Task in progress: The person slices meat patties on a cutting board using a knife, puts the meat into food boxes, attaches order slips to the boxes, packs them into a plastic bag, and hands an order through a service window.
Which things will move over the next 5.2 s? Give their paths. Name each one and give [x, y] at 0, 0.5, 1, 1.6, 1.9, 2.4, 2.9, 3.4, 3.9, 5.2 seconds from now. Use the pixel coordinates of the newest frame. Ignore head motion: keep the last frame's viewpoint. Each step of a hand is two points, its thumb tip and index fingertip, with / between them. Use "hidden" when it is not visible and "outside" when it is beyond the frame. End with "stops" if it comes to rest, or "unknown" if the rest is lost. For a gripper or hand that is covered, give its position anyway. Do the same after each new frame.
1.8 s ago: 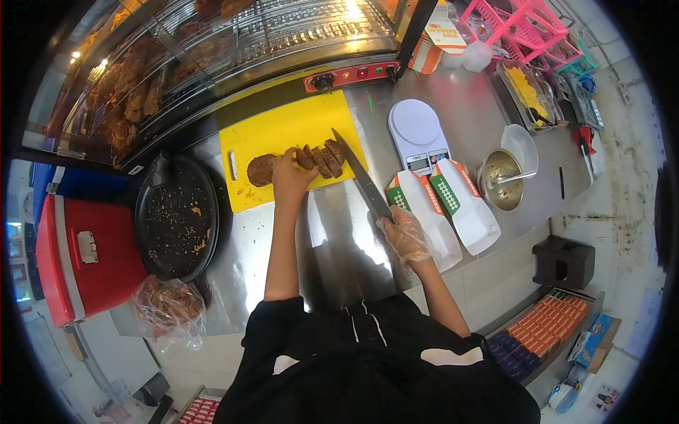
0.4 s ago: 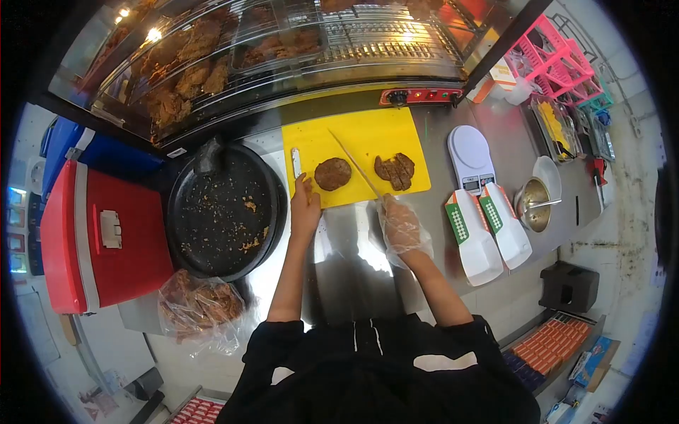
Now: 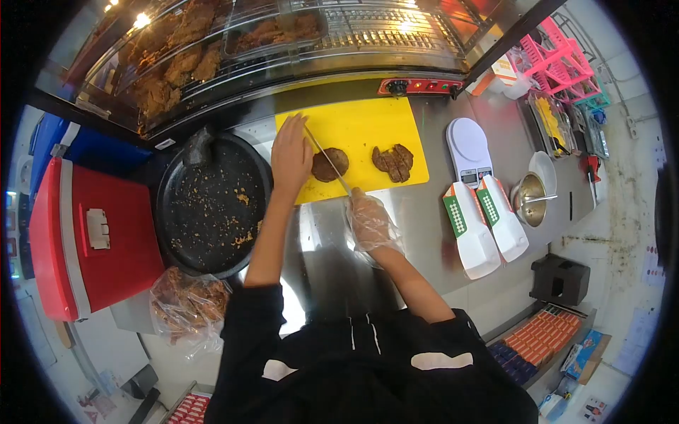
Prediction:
yellow-handled knife: [337, 174] [335, 175] [333, 172] [349, 172] [345, 171] [336, 165] [334, 170] [330, 179] [326, 170] [251, 218]
left hand: [306, 140]/[304, 117] [319, 128]/[325, 113] [320, 125]/[322, 106] [335, 128]/[340, 111] [329, 126]/[334, 110] [319, 120]/[319, 102] [313, 180]/[309, 176] [309, 176]/[280, 142] [308, 186]/[282, 160] [316, 256]/[305, 239]
right hand: [353, 203]/[356, 202] [345, 191]/[349, 193] [343, 192]/[346, 188] [364, 192]/[369, 191] [357, 188]/[360, 189] [348, 184]/[353, 183] [353, 197]/[359, 195] [350, 204]/[351, 199] [341, 191]/[345, 189] [388, 196]/[412, 157]

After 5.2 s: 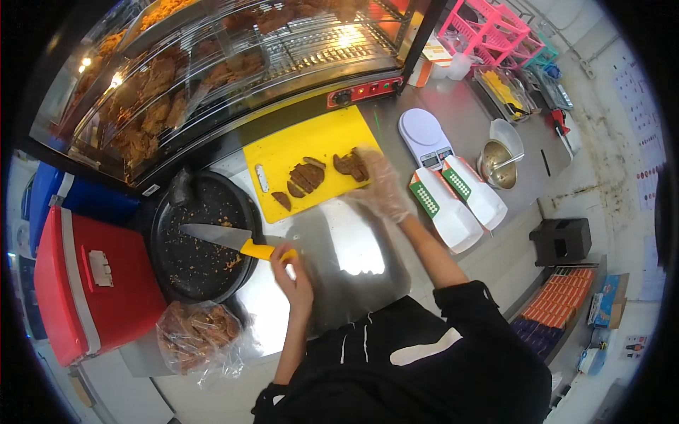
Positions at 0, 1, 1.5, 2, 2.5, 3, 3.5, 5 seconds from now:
brown meat patty: [351, 165] [367, 154] [381, 153] [363, 157] [382, 163] [462, 209] [417, 231] [417, 231]
white, green and orange food box: [474, 192] [474, 192] [474, 192] [474, 192] [474, 192] [474, 192] [474, 192] [455, 192]
left hand: [296, 257]/[284, 245] [354, 220]/[346, 211] [331, 231]/[323, 217] [262, 349]/[244, 344] [316, 282]/[299, 272] [339, 265]/[328, 252] [315, 276]/[301, 266] [428, 222]/[424, 219]
right hand: [350, 191]/[361, 151] [362, 162]/[364, 145] [364, 206]/[362, 187] [354, 154]/[364, 137] [378, 158]/[381, 153] [459, 202]/[457, 199] [369, 174]/[370, 164] [483, 219]/[484, 209]

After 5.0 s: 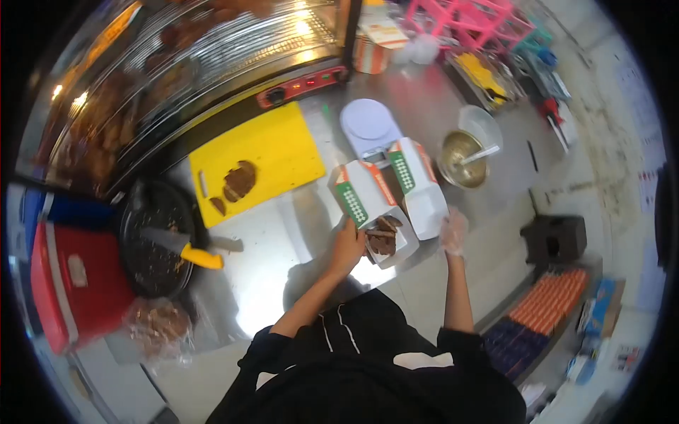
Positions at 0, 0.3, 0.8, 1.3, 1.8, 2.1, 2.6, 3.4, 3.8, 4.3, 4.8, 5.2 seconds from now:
yellow-handled knife: [179, 246] [179, 246] [179, 246] [179, 246] [179, 246] [179, 246] [179, 246] [179, 246] [182, 244] [259, 209] [251, 201] [261, 204]
brown meat patty: [238, 182] [238, 182] [238, 182] [228, 183] [259, 172] [265, 164] [398, 214] stops
white, green and orange food box: [373, 212] [346, 216] stops
white, green and orange food box: [418, 189] [381, 189] [392, 193] stops
left hand: [362, 229]/[360, 225] [324, 235]/[318, 221] [257, 305]/[255, 292] [252, 303]/[253, 292] [260, 300]/[261, 288] [273, 296]/[275, 284] [307, 269]/[306, 255] [242, 280]/[240, 257] [136, 345]/[138, 331] [230, 207]/[229, 205] unknown
right hand: [444, 221]/[446, 210] [375, 191]/[383, 171] [211, 206]/[212, 198] [209, 189]/[205, 166] [243, 184]/[244, 172] [252, 168]/[253, 161] [389, 217]/[397, 202] [220, 247]/[213, 221] [195, 273]/[184, 262] [274, 256]/[271, 234] [269, 240]/[266, 220] [421, 231]/[422, 225]

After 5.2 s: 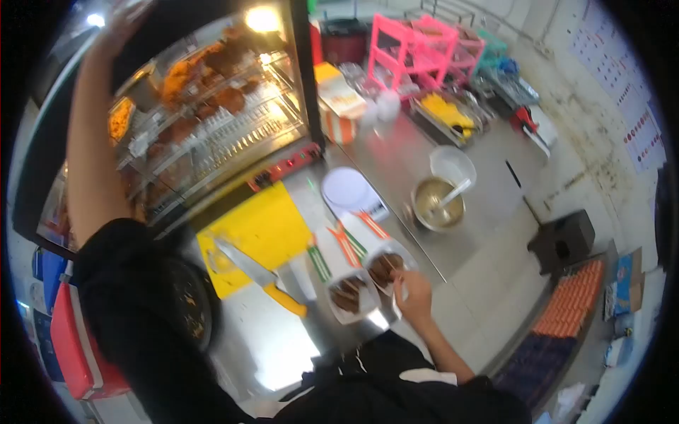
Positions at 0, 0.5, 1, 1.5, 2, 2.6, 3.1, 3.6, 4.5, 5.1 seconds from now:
brown meat patty: [348, 294] [348, 294] [348, 294] [516, 248] [519, 150] stops
brown meat patty: [386, 268] [386, 268] [443, 295] [535, 220] [527, 153] [527, 141] stops
white, green and orange food box: [343, 272] [342, 274] [333, 282] [507, 226] [511, 142] stops
white, green and orange food box: [378, 250] [372, 252] [427, 275] [530, 206] [524, 143] [521, 132] stops
printed order slip: hidden [302, 280] hidden hidden hidden [522, 157] [508, 162] stops
black pen: [513, 174] [513, 174] [513, 174] [513, 174] [513, 174] [509, 168] [537, 159] [519, 169] [511, 169] [506, 170]
left hand: [124, 2]/[124, 10] [312, 297]/[309, 293] [331, 304]/[324, 305] [511, 234]/[507, 246] [515, 142]/[512, 147] [529, 163]/[519, 158] [515, 170]/[507, 161] [516, 175]/[505, 164] [517, 177]/[504, 163] [518, 176]/[499, 167]
right hand: [397, 281]/[397, 275] [412, 262]/[413, 262] [473, 290]/[470, 293] [551, 224]/[548, 231] [541, 155]/[540, 158] [518, 179]/[517, 177] [529, 155]/[529, 157] [511, 166]/[514, 168] [517, 158]/[518, 157] [472, 76]/[468, 72]

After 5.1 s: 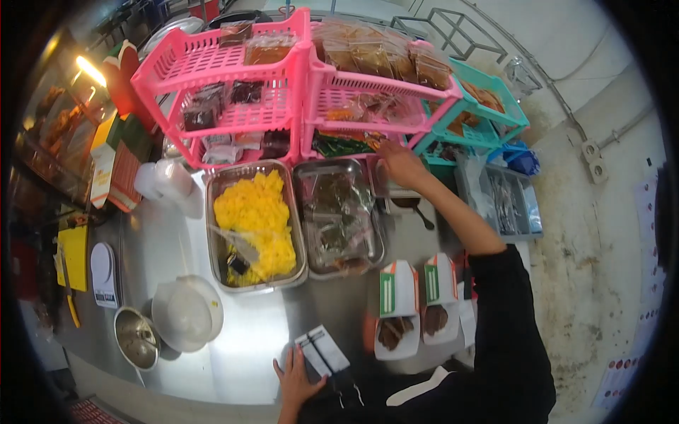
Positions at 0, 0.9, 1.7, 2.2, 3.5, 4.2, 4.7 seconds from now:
black pen: [319, 355] [319, 355] [319, 355] [319, 355] [319, 355] [310, 360] [306, 359]
left hand: [327, 378]/[297, 349] [326, 374]/[301, 354] [331, 375]/[307, 353] [324, 373]/[307, 357] [319, 372]/[313, 358] [320, 372]/[309, 358] [314, 366]/[308, 358]
right hand: [382, 161]/[383, 148] [366, 139]/[367, 133] [282, 215]/[274, 202] [348, 150]/[348, 140] [399, 366]/[400, 354] [332, 370]/[335, 348] [333, 371]/[330, 351]

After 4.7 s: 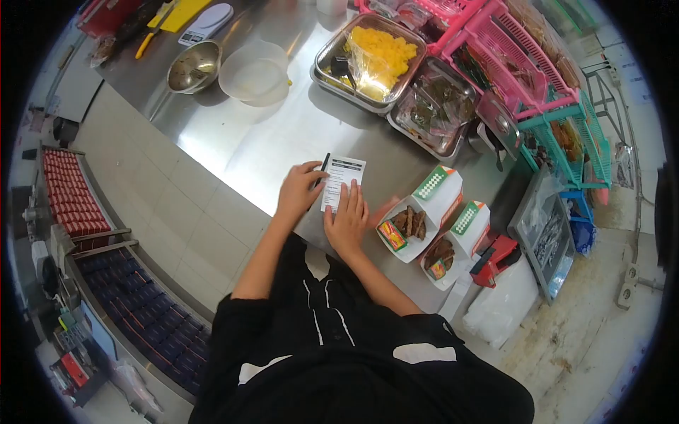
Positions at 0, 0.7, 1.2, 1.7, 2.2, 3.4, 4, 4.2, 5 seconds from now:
black pen: [319, 177] [342, 172] [348, 176] [355, 188] stops
strip of white order labels: [455, 298] [455, 298] [455, 298] [468, 280] [464, 289] [484, 309] [472, 327] [469, 329] [480, 317]
white order sticker: hidden hidden hidden hidden hidden [464, 345] [446, 344] [446, 345] [451, 347]
left hand: [322, 185]/[325, 174] [341, 181]/[340, 172] [343, 191]/[344, 172] [351, 208]/[335, 188] [459, 301]/[456, 293] [474, 320]/[480, 299] [476, 318]/[475, 312] [477, 319]/[477, 313] [480, 322]/[489, 303]
right hand: [330, 208]/[347, 185] [331, 210]/[350, 185] [435, 293]/[443, 282] [461, 293]/[481, 291] [471, 303]/[481, 296] [457, 357]/[464, 348] [492, 327]/[499, 319] [489, 324]/[494, 317] [494, 321]/[503, 303]

